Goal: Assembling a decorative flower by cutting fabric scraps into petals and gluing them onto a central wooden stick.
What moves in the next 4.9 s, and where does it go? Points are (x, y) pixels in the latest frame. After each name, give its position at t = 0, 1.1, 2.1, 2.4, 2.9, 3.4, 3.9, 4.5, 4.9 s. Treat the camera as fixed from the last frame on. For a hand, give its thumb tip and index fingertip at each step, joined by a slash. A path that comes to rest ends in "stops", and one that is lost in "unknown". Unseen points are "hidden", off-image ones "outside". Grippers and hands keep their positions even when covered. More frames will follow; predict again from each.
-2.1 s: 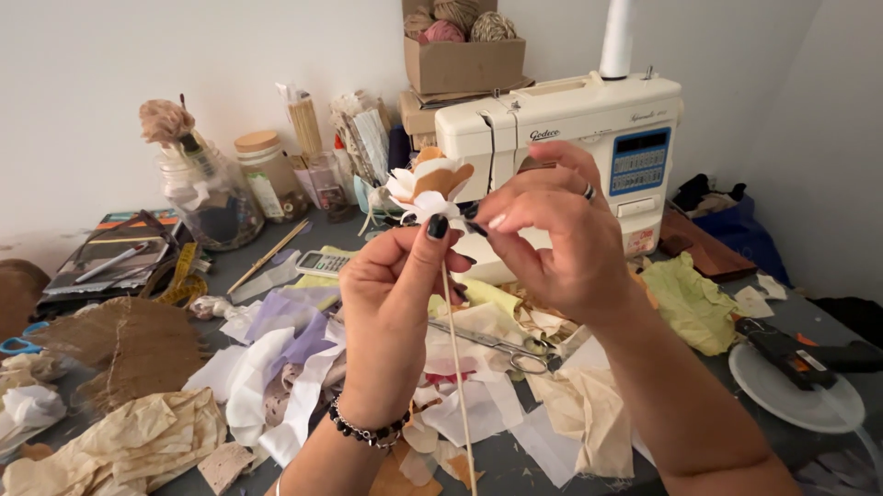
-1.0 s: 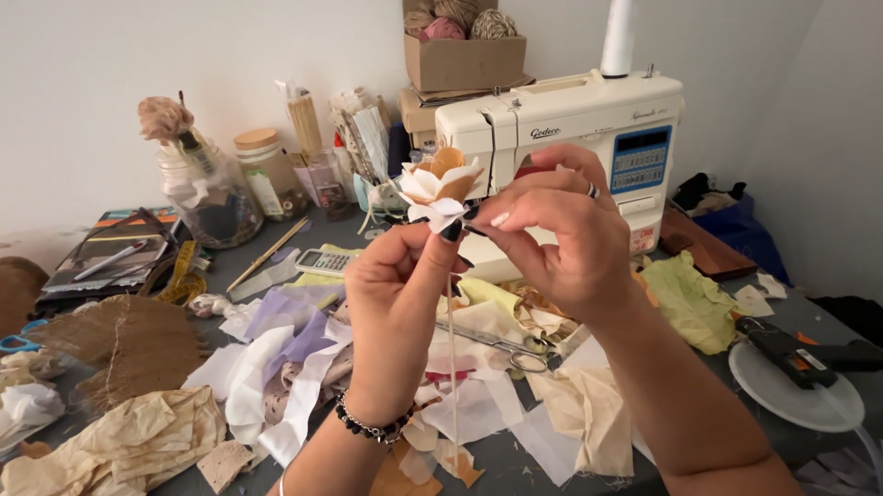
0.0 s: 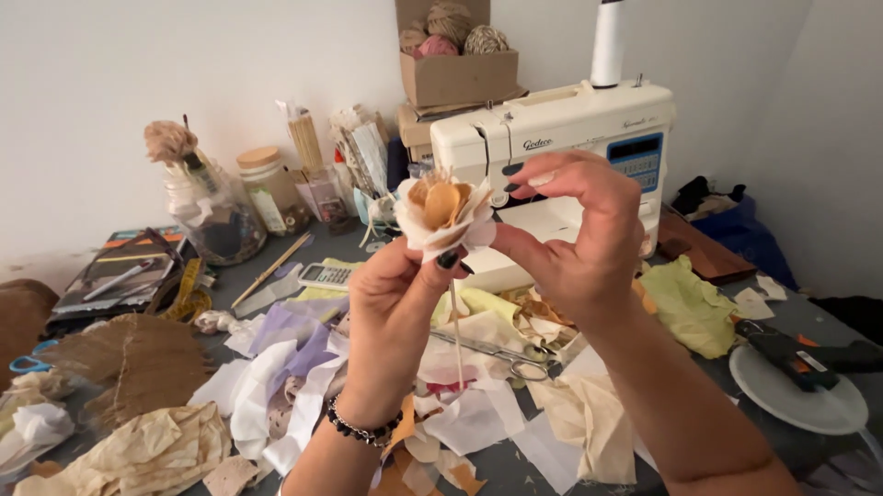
white and orange fabric flower on a wooden stick: (444, 216) (390, 214) (406, 243) (408, 234) (369, 219) (382, 217) (395, 228) (399, 228) (394, 222)
left hand: (447, 258)/(461, 265) (427, 254)/(419, 256) (443, 289)/(427, 271) (423, 282)/(432, 268) (409, 249)/(400, 238) (428, 254)/(407, 253) (421, 268)/(409, 264) (445, 271)/(434, 279) (442, 265)/(428, 290)
right hand: (478, 232)/(543, 191) (426, 316)/(419, 317) (428, 328)/(417, 340) (440, 321)/(414, 329) (411, 288)/(398, 272) (418, 279)/(419, 274) (424, 305)/(425, 316) (445, 298)/(433, 315) (438, 286)/(421, 297)

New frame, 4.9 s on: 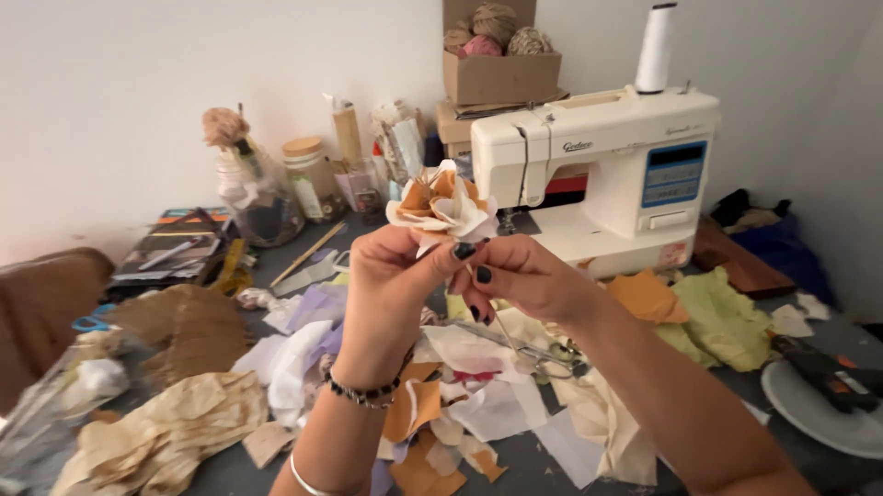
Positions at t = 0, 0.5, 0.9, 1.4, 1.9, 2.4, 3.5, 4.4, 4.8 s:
white and orange fabric flower on a wooden stick: (441, 209) outside outside outside outside outside outside (514, 480) outside
left hand: (487, 249)/(472, 271) outside outside outside outside outside outside outside outside
right hand: (476, 273)/(459, 282) outside outside outside outside outside outside outside outside

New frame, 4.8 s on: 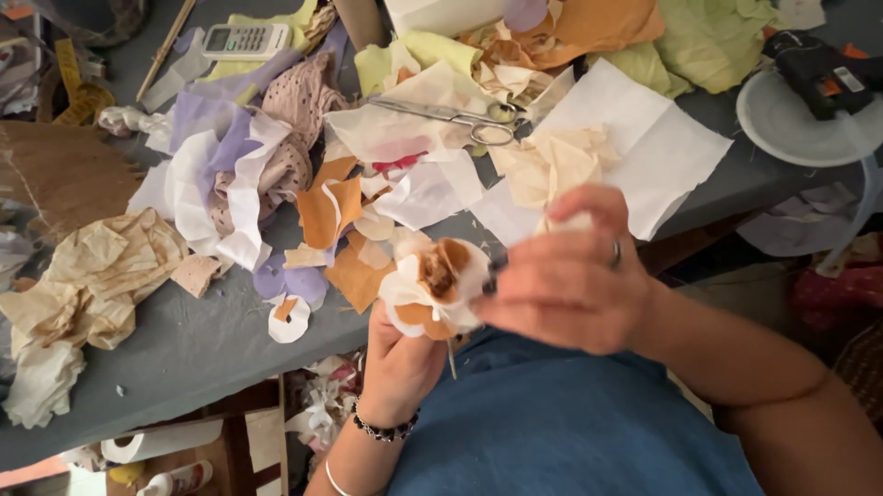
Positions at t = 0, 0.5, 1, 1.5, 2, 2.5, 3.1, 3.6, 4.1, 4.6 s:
white and orange fabric flower on a wooden stick: (435, 287) (491, 336) (499, 365) (492, 371) (493, 374) (478, 381) (443, 351) (424, 312) (425, 247) (398, 207)
left hand: (443, 312)/(447, 284) (461, 342)/(475, 333) (457, 374)/(473, 368) (448, 379)/(470, 362) (448, 376)/(469, 365) (454, 378)/(466, 383) (457, 365)/(463, 341) (437, 338)/(440, 323) (434, 285)/(449, 285) (422, 246)/(430, 241)
right hand: (465, 305)/(483, 318) (528, 371)/(496, 296) (555, 418)/(522, 351) (510, 393)/(496, 358) (529, 434)/(500, 367) (527, 432)/(466, 308) (510, 405)/(501, 301) (465, 341)/(466, 335) (448, 296)/(449, 267) (492, 315)/(477, 304)

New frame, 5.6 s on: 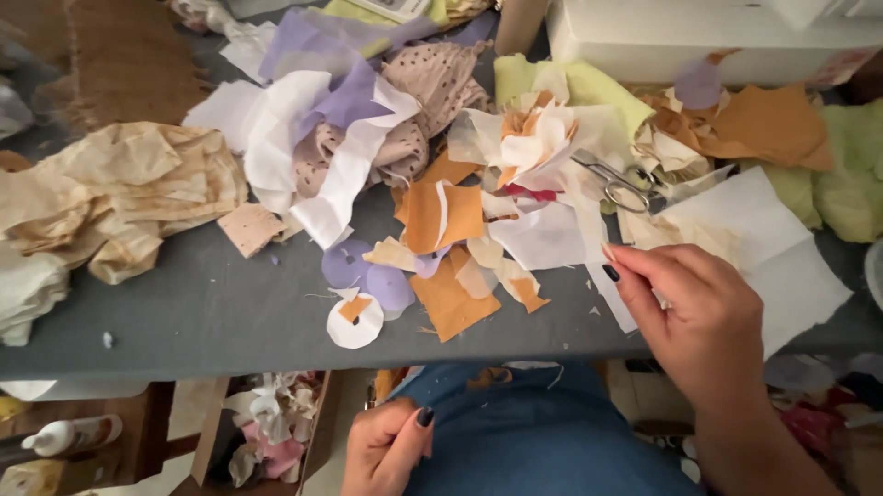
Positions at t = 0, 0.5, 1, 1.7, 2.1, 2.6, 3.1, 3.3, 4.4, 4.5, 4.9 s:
white and orange fabric flower on a wooden stick: (541, 145) (605, 184) (670, 179) (654, 189) (800, 180) (702, 199) (725, 178) (749, 184) (801, 226) (782, 215) (761, 187)
small cream fabric petal: (513, 277) (513, 277) (513, 277) (513, 277) (513, 277) (539, 276) hidden hidden hidden hidden hidden
flat orange fabric square: (453, 296) (453, 296) (458, 289) (441, 305) (448, 313) (459, 324) stops
left hand: (426, 411)/(425, 457) (498, 411)/(492, 395) (445, 337)/(476, 315) (403, 333)/(433, 319) (490, 306)/(494, 321) (519, 274)/(529, 266) (566, 257)/(596, 257) (602, 227)/(647, 208) (772, 284)/(747, 269) (765, 285)/(797, 257) (749, 229)/(833, 116)
right hand: (622, 264)/(615, 250) (664, 307)/(664, 292) (694, 319)/(683, 302) (699, 316)/(706, 304) (745, 337)/(746, 322) (711, 349)/(712, 332) (717, 327)/(722, 316) (713, 333)/(717, 314) (687, 324)/(686, 316) (683, 321)/(682, 310) (666, 315)/(667, 304)

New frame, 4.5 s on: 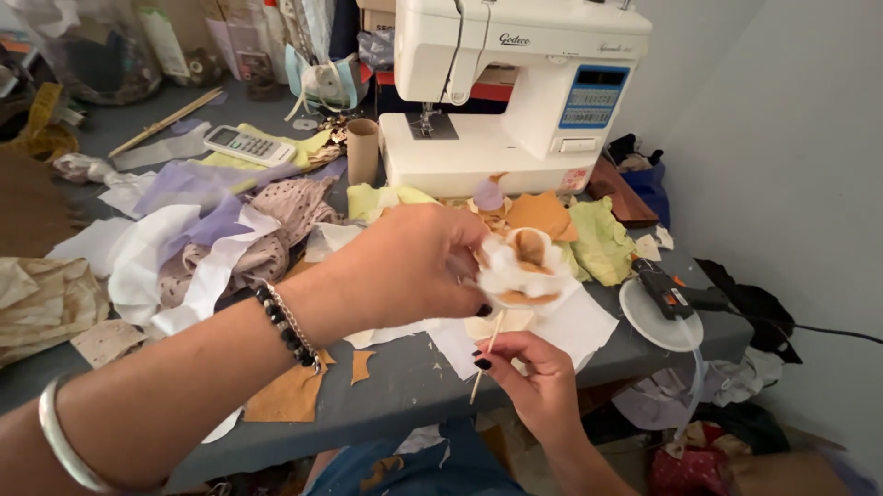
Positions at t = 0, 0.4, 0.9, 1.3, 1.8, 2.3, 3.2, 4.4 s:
white and orange fabric flower on a wooden stick: (524, 269) (504, 251) (573, 175) (542, 145) outside (412, 51) (425, 71) (423, 72)
small cream fabric petal: hidden hidden (454, 300) (430, 210) (401, 105) (383, 78) (405, 101) (399, 100)
left hand: (475, 302)/(488, 282) (446, 266)/(484, 202) (444, 302)/(465, 239) (388, 281)/(409, 239) (401, 115)/(400, 112) (385, 80)/(381, 68) (407, 115)/(398, 86) (416, 116)/(388, 71)
right hand: (486, 357)/(485, 350) (471, 354)/(474, 347) (518, 301)/(513, 301) (478, 274)/(474, 276) (437, 119)/(422, 111) (413, 148)/(402, 135) (413, 158)/(403, 147) (409, 158)/(404, 145)

